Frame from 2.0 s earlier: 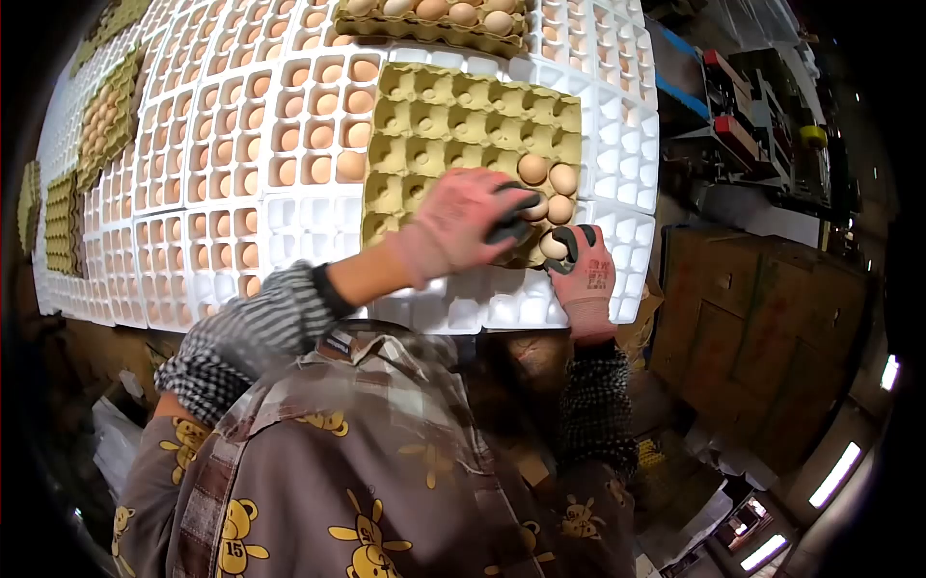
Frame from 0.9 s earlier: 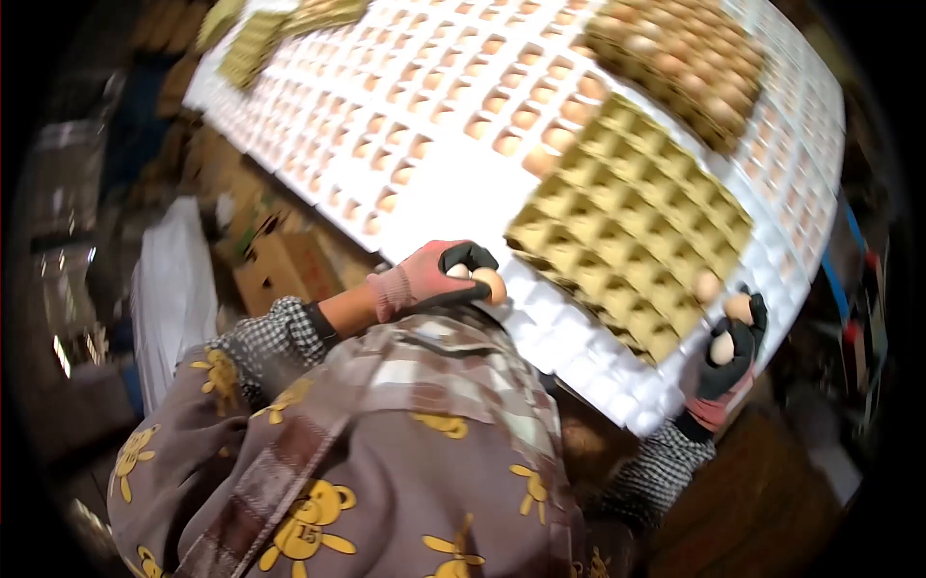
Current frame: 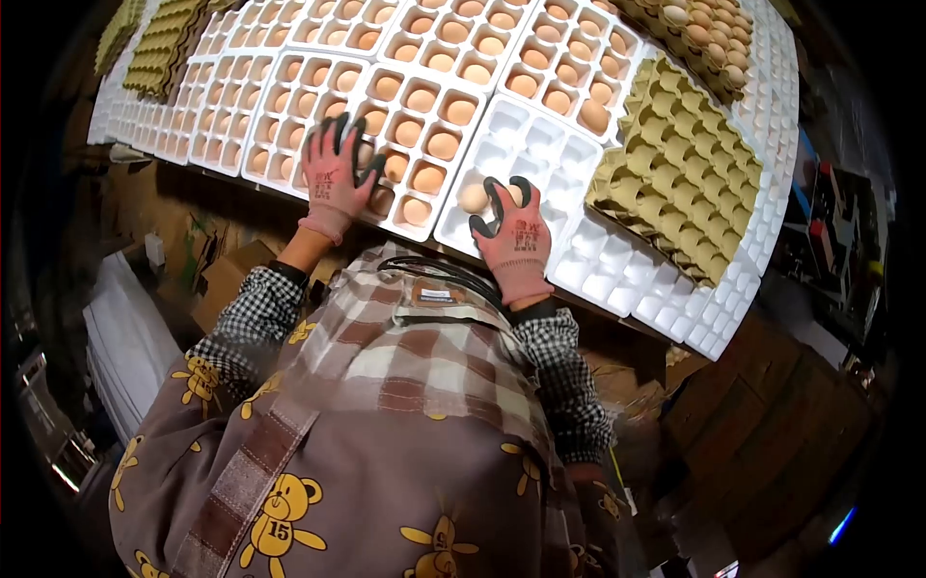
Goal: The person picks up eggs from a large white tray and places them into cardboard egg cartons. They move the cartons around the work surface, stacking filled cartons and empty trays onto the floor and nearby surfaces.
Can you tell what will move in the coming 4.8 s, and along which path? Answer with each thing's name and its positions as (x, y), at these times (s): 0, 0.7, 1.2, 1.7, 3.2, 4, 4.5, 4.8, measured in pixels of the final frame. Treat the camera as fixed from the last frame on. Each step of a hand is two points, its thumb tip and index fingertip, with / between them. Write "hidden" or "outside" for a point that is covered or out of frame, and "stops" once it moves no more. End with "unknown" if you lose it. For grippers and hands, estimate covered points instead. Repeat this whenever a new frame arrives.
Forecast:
green cardboard egg tray: (677, 171) (689, 170) (704, 165) (514, 43) (164, 36) stops
green cardboard egg tray: hidden hidden hidden (723, 167) (668, 174) (653, 236) (663, 239) (663, 247)
handful of eggs: (489, 198) (512, 206) stops
handful of eggs: hidden hidden hidden hidden (655, 124) (709, 192) (706, 132) (405, 41)
left hand: (374, 171)/(360, 130) (593, 128)/(608, 102) (600, 129)/(612, 117) (381, 112)/(426, 72) (642, 147)/(623, 137) (705, 203)/(707, 185) (705, 127)/(697, 117) (416, 54)/(410, 46)
right hand: (481, 228)/(500, 182) (648, 236)/(703, 213) (690, 260)/(723, 212) (612, 159)/(585, 85) (711, 217)/(719, 220) (709, 292)/(712, 284) (722, 285)/(725, 279) (715, 281)/(721, 278)

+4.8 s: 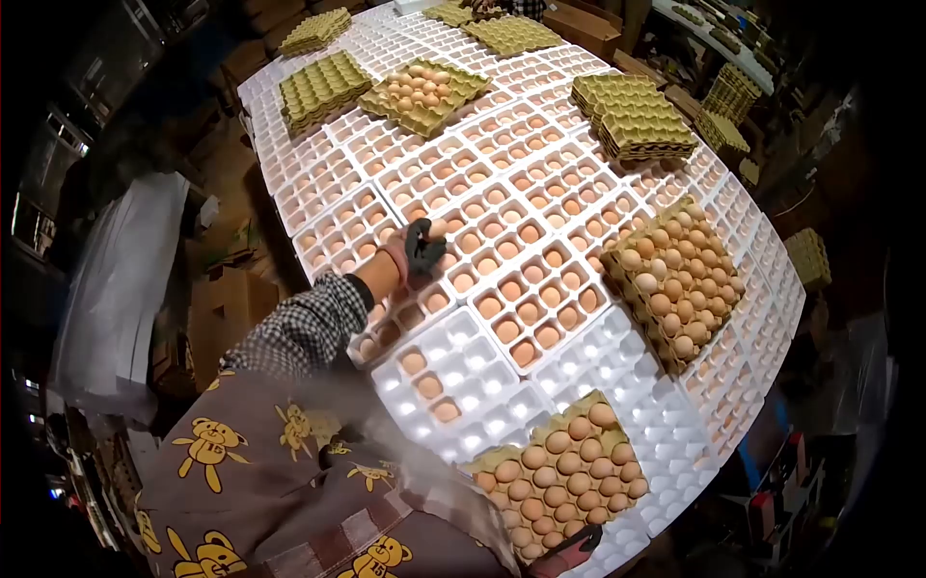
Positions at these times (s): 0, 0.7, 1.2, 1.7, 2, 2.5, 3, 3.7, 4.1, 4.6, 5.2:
handful of eggs: (435, 231) (436, 257) hidden hidden hidden hidden hidden hidden hidden hidden hidden
handful of eggs: hidden (485, 496) (486, 459) (545, 433) (546, 429) (446, 327) (450, 330) hidden hidden hidden hidden
handful of eggs: hidden hidden (526, 526) (547, 512) (558, 478) (470, 360) (484, 381) hidden hidden hidden hidden
handful of eggs: hidden hidden hidden hidden hidden hidden (577, 428) (589, 423) (613, 414) (612, 337) (629, 350)
handful of eggs: hidden hidden hidden hidden hidden hidden (573, 461) (612, 477) (632, 453) (642, 381) (635, 376)
left hand: (437, 245)/(438, 236) (440, 252)/(453, 251) (479, 478)/(498, 460) (527, 456)/(553, 452) (511, 460)/(539, 437) (426, 350)/(451, 330) (452, 351)/(469, 333) (572, 427)/(594, 403) (593, 420)/(618, 407) (608, 353)/(630, 329) (620, 354)/(643, 337)
right hand: (585, 521)/(597, 523) (580, 527)/(599, 541) (541, 535)/(545, 524) (554, 510)/(563, 499) (537, 488)/(567, 472) (444, 374)/(468, 356) (558, 467)/(589, 454) (626, 472)/(626, 458) (620, 467)/(639, 448) (632, 376)/(649, 363) (629, 486)/(645, 476)

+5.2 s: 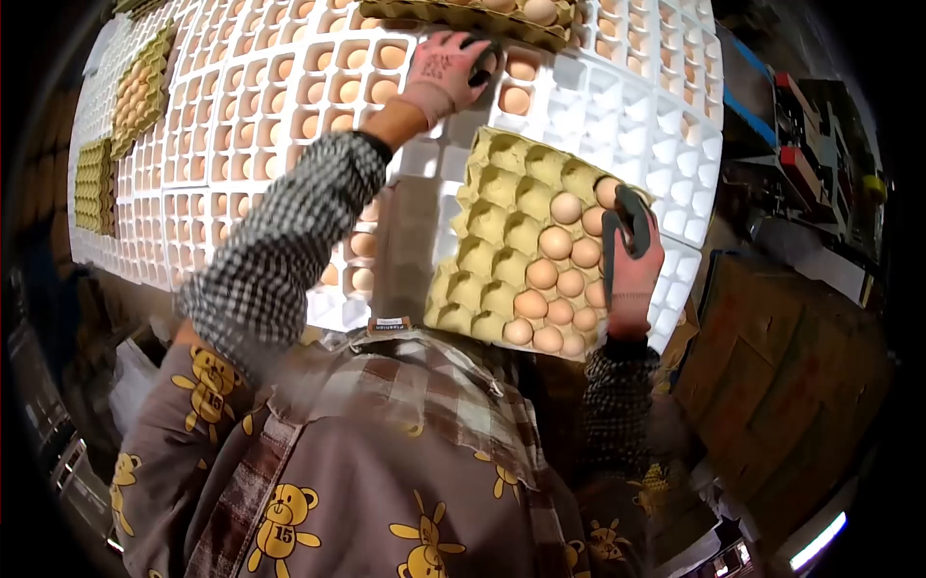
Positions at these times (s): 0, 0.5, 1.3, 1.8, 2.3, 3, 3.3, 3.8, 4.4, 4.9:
green cardboard egg tray: (532, 243) (536, 239) (536, 239) (536, 239) (536, 239) (521, 269) (521, 271) (497, 232) (281, 204) (284, 203)
handful of eggs: (556, 243) (556, 243) (563, 241) (343, 312) (293, 318) (310, 333) (310, 333) hidden hidden hidden
handful of eggs: (521, 331) (530, 339) (591, 354) (541, 382) (409, 341) (467, 335) (428, 314) stops
handful of eggs: hidden hidden hidden hidden hidden hidden hidden (557, 350) (334, 273) (332, 251)
left hand: (477, 75)/(484, 38) (489, 206)/(499, 178) (544, 252)/(571, 231) (345, 331)/(354, 287) (306, 324)/(303, 294) (422, 323)/(438, 296) (422, 296)/(425, 241) (410, 269)/(411, 217) (229, 261)/(205, 237) (271, 210)/(254, 179)
right hand: (610, 219)/(622, 194) (524, 359)/(530, 331) (601, 348)/(600, 316) (540, 371)/(550, 346) (395, 340)/(416, 316) (458, 336)/(490, 330) (545, 382)/(573, 380) (600, 309)/(597, 292) (337, 310)/(325, 274) (314, 263)/(317, 237)

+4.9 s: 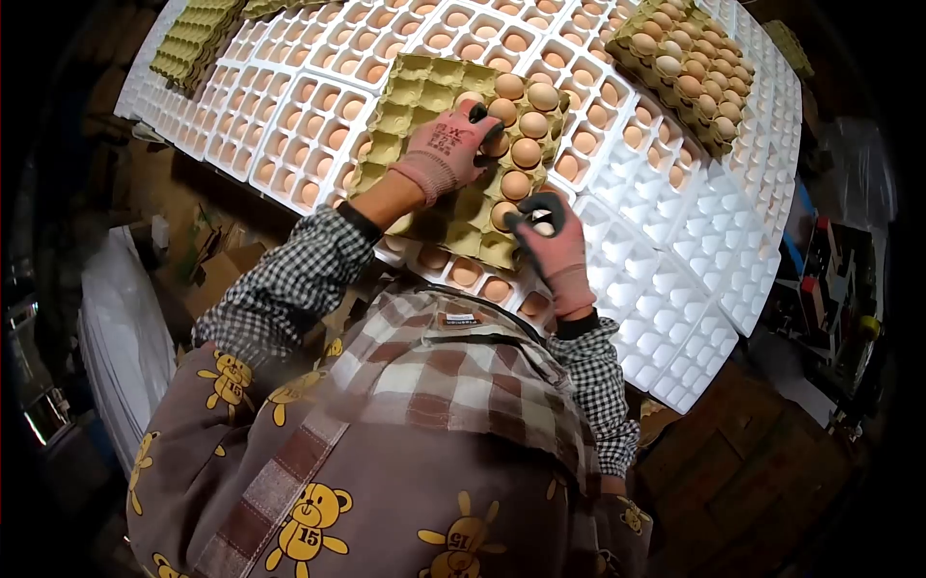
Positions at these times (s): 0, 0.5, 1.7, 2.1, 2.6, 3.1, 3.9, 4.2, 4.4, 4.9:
green cardboard egg tray: (456, 159) (456, 159) (456, 159) (456, 159) (456, 159) (456, 159) (461, 146) (190, 40) (125, 32) (192, 29)
handful of eggs: (483, 130) (474, 95) hidden hidden hidden hidden hidden hidden hidden hidden
handful of eggs: (541, 224) (529, 182) hidden hidden hidden hidden hidden hidden hidden hidden
handful of eggs: hidden (519, 117) (521, 141) (499, 104) (499, 80) (610, 195) hidden hidden hidden hidden
handful of eggs: hidden hidden hidden (581, 134) (661, 190) (669, 206) hidden hidden hidden hidden
left hand: (486, 154)/(492, 116) (464, 118)/(481, 86) (521, 160)/(528, 119) (495, 122)/(499, 81) (499, 86)/(512, 50) (614, 210)/(626, 183) (407, 232)/(428, 195) (187, 116)/(169, 86) (141, 66)/(131, 50) (213, 53)/(201, 43)
right hand: (513, 227)/(525, 204) (515, 209)/(529, 176) (593, 193)/(620, 164) (581, 107)/(574, 97) (651, 186)/(671, 176) (657, 217)/(671, 201) (657, 216)/(677, 202) (623, 241)/(639, 225) (571, 262)/(587, 242) (518, 224)/(527, 211)

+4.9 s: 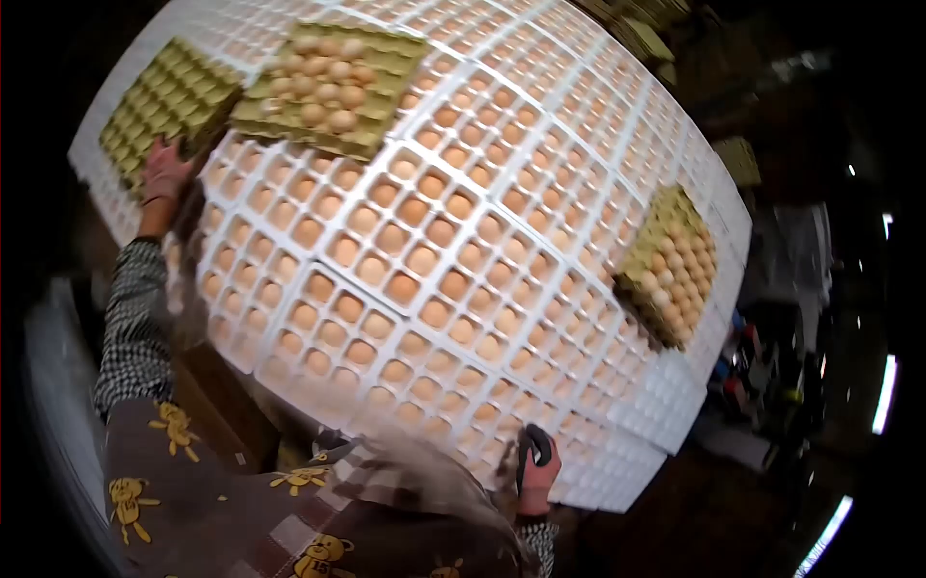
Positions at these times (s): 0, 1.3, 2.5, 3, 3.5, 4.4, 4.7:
green cardboard egg tray: (670, 267) (590, 344) (496, 380) stops
handful of eggs: hidden hidden (518, 444) (531, 430) (557, 505) (560, 468) (560, 468)
handful of eggs: hidden hidden (547, 473) (555, 470) (612, 456) (607, 479) (610, 482)
left hand: (188, 160)/(175, 138) (545, 296)/(546, 292) (505, 461)/(523, 439) (529, 451)/(537, 427) (558, 514)/(564, 495) (545, 480)/(562, 468) (552, 482)/(573, 472)
right hand: (527, 443)/(532, 430) (617, 386)/(635, 378) (556, 467)/(554, 457) (565, 469)/(567, 450) (610, 463)/(613, 444) (604, 481)/(623, 470) (608, 477)/(623, 470)

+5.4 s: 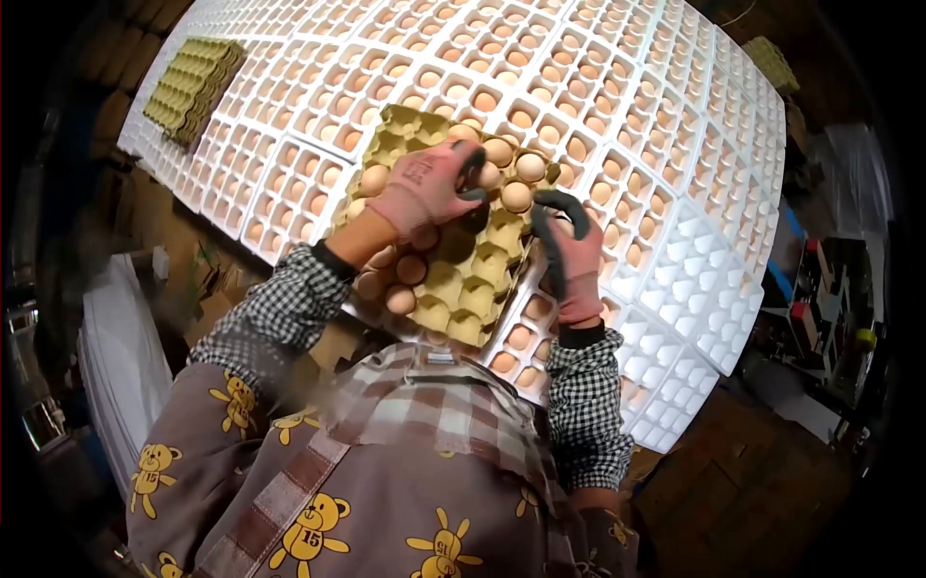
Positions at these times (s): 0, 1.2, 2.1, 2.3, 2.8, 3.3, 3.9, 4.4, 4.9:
handful of eggs: (475, 162) (661, 344) hidden hidden hidden hidden hidden hidden hidden
handful of eggs: (550, 217) (642, 391) hidden hidden hidden hidden hidden hidden hidden
handful of eggs: hidden hidden (351, 277) (333, 281) (316, 248) (339, 234) (510, 364) (695, 335) (666, 306)
handful of eggs: hidden hidden (401, 298) (401, 298) (404, 269) (392, 230) (595, 422) (618, 415) (622, 411)
left hand: (468, 194)/(477, 152) (637, 354)/(655, 333) (357, 308)/(368, 275) (323, 296)/(324, 264) (320, 269)/(321, 234) (333, 250)/(348, 234) (497, 377)/(515, 342) (683, 346)/(695, 326) (647, 304)/(665, 274)
right hand: (525, 223)/(534, 192) (631, 383)/(655, 370) (601, 343)/(619, 325) (423, 337)/(424, 303) (409, 285)/(408, 255) (377, 261)/(373, 246) (578, 421)/(607, 407) (616, 429)/(626, 416) (639, 407)/(650, 394)

